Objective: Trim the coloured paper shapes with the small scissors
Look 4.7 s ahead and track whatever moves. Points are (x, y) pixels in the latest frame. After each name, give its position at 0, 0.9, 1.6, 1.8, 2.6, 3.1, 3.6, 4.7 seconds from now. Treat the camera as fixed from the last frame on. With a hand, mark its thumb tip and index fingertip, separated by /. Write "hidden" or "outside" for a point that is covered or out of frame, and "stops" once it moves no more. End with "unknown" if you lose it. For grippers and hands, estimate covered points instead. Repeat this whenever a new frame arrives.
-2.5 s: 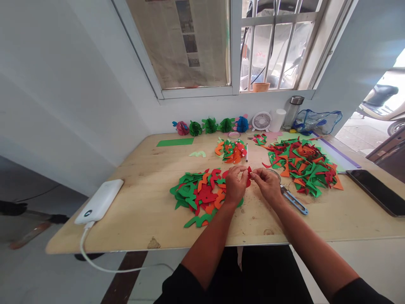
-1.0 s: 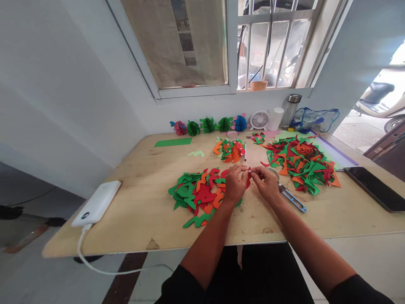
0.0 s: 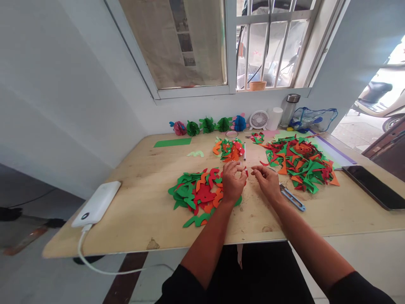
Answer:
right hand: (254, 170)/(251, 170) (252, 171)/(252, 174) (257, 168)/(254, 168) (257, 168)/(254, 169) (253, 171)/(252, 174) (248, 176)/(248, 178) (253, 170)/(252, 173) (251, 173)/(251, 175)

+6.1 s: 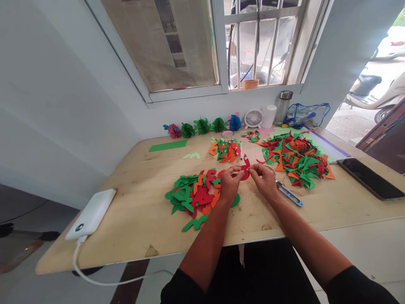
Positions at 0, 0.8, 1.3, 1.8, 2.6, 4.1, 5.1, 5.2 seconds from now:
right hand: (250, 170)/(248, 173) (249, 171)/(248, 175) (250, 171)/(248, 174) (249, 170)/(246, 174) (252, 168)/(248, 171) (257, 164)/(255, 168) (251, 169)/(252, 171) (252, 170)/(253, 171)

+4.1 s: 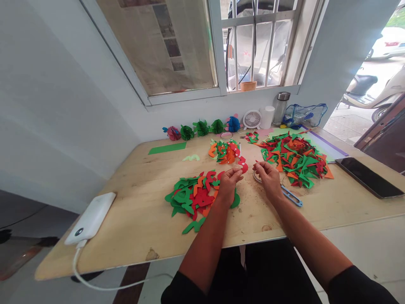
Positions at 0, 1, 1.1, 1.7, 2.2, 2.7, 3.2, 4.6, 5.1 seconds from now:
red paper cutout with white tape pieces: (243, 165) (248, 165) (248, 165) (244, 164) (247, 162) (249, 162) (252, 163) stops
right hand: (256, 165)/(254, 168) (251, 170)/(251, 172) (251, 170)/(252, 172) (248, 171)/(248, 174) (250, 170)/(251, 174) (246, 173)/(247, 176) stops

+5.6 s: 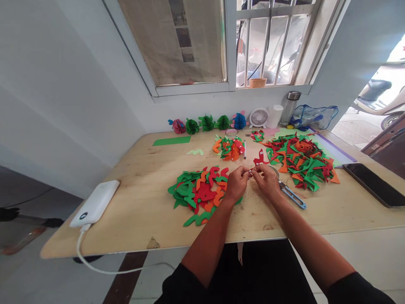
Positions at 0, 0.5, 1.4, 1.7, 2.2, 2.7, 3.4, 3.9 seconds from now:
red paper cutout with white tape pieces: (258, 161) (257, 162) (257, 162) (257, 161) (257, 161) (255, 160) (245, 161) (246, 161)
left hand: (248, 174)/(252, 173) (247, 174)/(252, 173) (248, 173)/(251, 175) (248, 173)/(251, 175) (247, 171)/(249, 173) (249, 170)/(250, 172) (244, 165)/(244, 168) (245, 166)/(244, 168)

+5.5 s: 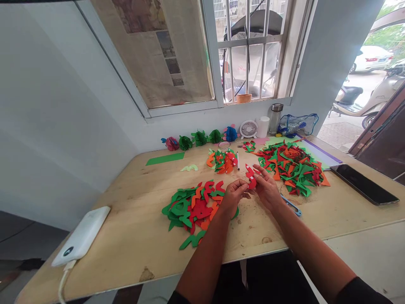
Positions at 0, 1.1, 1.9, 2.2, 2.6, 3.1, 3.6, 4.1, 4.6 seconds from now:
left hand: (249, 185)/(248, 189) (246, 183)/(244, 185) (246, 182)/(245, 186) (247, 183)/(246, 187) (247, 183)/(246, 187) (248, 183)/(246, 188) (248, 183)/(245, 183) (254, 192)/(247, 174) (252, 191)/(243, 170)
right hand: (255, 175)/(254, 167) (249, 178)/(249, 169) (251, 177)/(250, 170) (252, 176)/(249, 170) (252, 176)/(250, 170) (252, 177)/(249, 170) (248, 178)/(250, 170) stops

